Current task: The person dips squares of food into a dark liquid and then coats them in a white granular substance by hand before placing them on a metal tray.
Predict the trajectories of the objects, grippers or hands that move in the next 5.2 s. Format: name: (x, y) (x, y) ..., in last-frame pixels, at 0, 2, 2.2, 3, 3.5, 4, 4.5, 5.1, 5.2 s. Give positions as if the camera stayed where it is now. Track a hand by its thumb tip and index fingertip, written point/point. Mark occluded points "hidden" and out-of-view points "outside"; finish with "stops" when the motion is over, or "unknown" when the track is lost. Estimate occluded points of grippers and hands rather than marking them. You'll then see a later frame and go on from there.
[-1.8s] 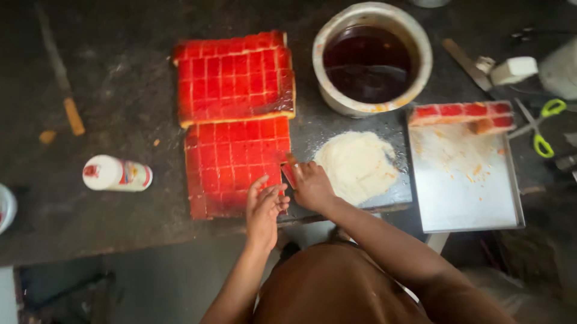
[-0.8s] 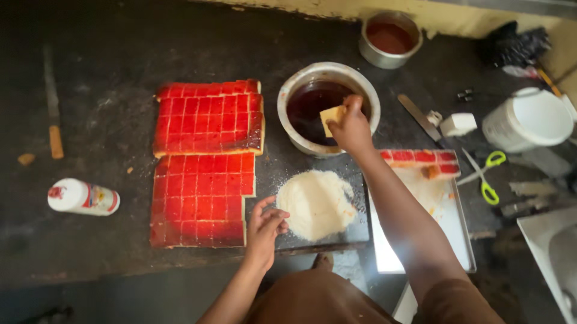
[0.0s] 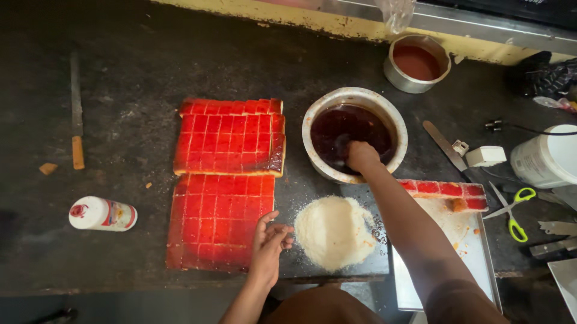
red-topped cake square: hidden hidden hidden hidden (471, 171) (414, 171) (409, 180) (410, 176) (411, 173)
left hand: (284, 230)/(278, 213) (251, 241)/(244, 225) (251, 239)/(246, 224) (271, 229)/(266, 211) (333, 252)/(331, 233) (348, 268)/(353, 249) (349, 264)/(354, 248) (338, 259)/(344, 244) (336, 256)/(342, 242)

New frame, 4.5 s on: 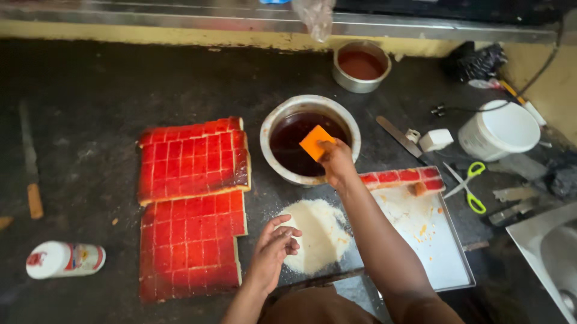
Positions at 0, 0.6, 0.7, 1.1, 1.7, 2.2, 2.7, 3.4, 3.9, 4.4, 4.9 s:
red-topped cake square: (317, 143) (318, 138) (316, 134) (305, 203) (301, 201) (308, 201) (420, 226) outside outside outside (413, 164)
left hand: (287, 230)/(288, 216) (276, 231)/(279, 216) (274, 229)/(277, 216) (265, 224)/(267, 211) (264, 228)/(265, 215) (269, 229)/(270, 216) (327, 236)/(332, 225) (366, 304)/(378, 302) (362, 314)/(372, 313) (397, 317)/(399, 315) (339, 225)/(329, 211)
right hand: (321, 141)/(320, 139) (320, 131)/(319, 131) (322, 139)/(322, 136) (310, 209)/(318, 194) (307, 202)/(316, 185) (305, 201)/(318, 178) (363, 223)/(350, 214) outside outside outside (346, 188)/(351, 172)

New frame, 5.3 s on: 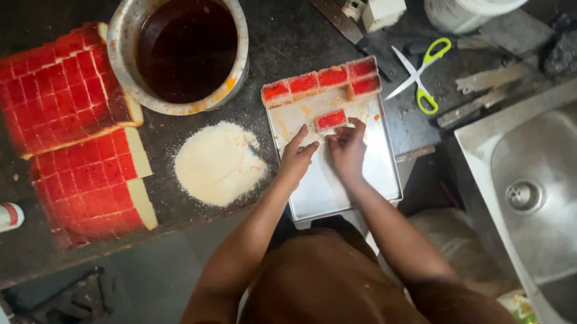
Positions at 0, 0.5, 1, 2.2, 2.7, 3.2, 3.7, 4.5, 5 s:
red-topped cake square: (330, 121) (332, 79) (198, 245) stops
red-topped cake square: (133, 166) (133, 166) (133, 166) (278, 114) hidden hidden hidden (251, 86) (225, 98)
left hand: (318, 144)/(307, 126) (337, 116)/(333, 91) (289, 169)/(280, 143) (190, 210)/(184, 184) (191, 214)/(183, 187) (195, 215)/(185, 188) (196, 213)/(188, 187) (200, 211)/(194, 183) (195, 206)/(187, 177)
right hand: (334, 134)/(353, 115) (337, 120)/(351, 103) (298, 151)/(305, 135) (281, 119)/(293, 86) (280, 112)/(280, 101) (276, 107)/(274, 97) (269, 103)/(275, 96) (274, 75)/(277, 61) (259, 70)/(262, 51)

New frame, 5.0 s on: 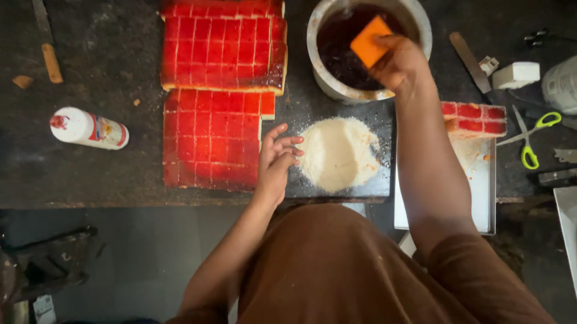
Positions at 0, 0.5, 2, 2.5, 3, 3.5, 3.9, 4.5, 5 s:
red-topped cake square: (373, 41) (407, 41) (359, 139) (476, 83) (508, 66) (462, 120) stops
red-topped cake square: (268, 104) (268, 104) (268, 104) (268, 104) (268, 104) (268, 104) (282, 103) (301, 116) (364, 59)
left hand: (290, 156)/(285, 127) (291, 154)/(287, 125) (294, 157)/(290, 129) (314, 148)/(311, 119) (332, 146)/(328, 116) (316, 148)/(307, 121) (283, 165)/(271, 142) (280, 168)/(271, 143) (293, 163)/(287, 136)
right hand: (390, 27)/(394, 10) (404, 40)/(404, 30) (337, 150)/(354, 117) (411, 113)/(452, 97) (422, 102)/(454, 94) (370, 122)/(388, 105) (288, 121)/(293, 74) (305, 117)/(319, 92) (362, 72)/(371, 54)

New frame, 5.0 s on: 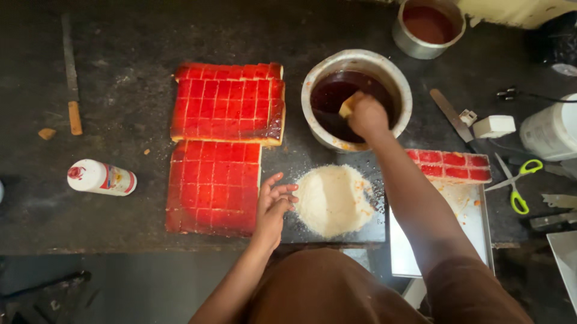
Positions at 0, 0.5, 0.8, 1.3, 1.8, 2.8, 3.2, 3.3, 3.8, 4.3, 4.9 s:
red-topped cake square: (350, 106) hidden hidden hidden (374, 67) (406, 74) (392, 112) (368, 131) (336, 164) (331, 168) (350, 162)
left hand: (286, 202)/(281, 177) (285, 205)/(279, 180) (287, 204)/(282, 178) (288, 201)/(282, 176) (289, 202)/(284, 175) (292, 202)/(287, 177) (292, 195)/(286, 170) (288, 189)/(283, 164) (283, 187)/(279, 160) stops
right hand: (350, 115)/(357, 100) (345, 127)/(348, 120) (351, 128)/(349, 119) (350, 123)/(350, 115) (386, 69)/(389, 51) (409, 75)/(409, 68) (398, 115)/(399, 99) (371, 143)/(376, 127) (337, 168)/(348, 147) (335, 175)/(346, 153) (357, 168)/(349, 157)

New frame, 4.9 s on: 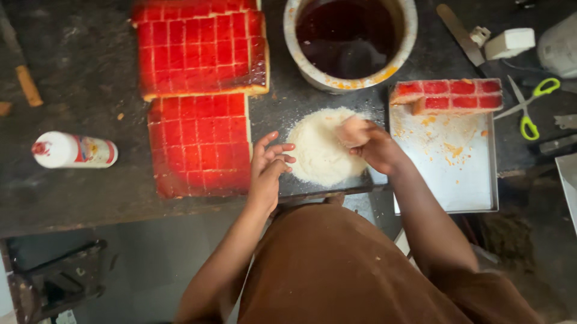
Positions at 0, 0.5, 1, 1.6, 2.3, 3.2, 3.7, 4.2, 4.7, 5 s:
red-topped cake square: (352, 131) (382, 134) (363, 115) (375, 104) (381, 116) (381, 116) hidden hidden hidden hidden
left hand: (283, 164)/(276, 136) (281, 165)/(275, 137) (282, 167)/(277, 139) (278, 170)/(272, 142) (272, 172)/(263, 148) (221, 186)/(206, 166) (247, 191)/(235, 167) (252, 187)/(241, 164) (257, 185)/(247, 164) (256, 185)/(248, 163)
right hand: (360, 135)/(352, 123) (381, 142)/(391, 124) (363, 126)/(390, 105) (362, 121)/(384, 111) (343, 134)/(347, 118) (304, 153)/(315, 124) (343, 81)/(352, 68) (345, 95)/(349, 82) (345, 112)/(353, 104) (342, 103)/(346, 99)

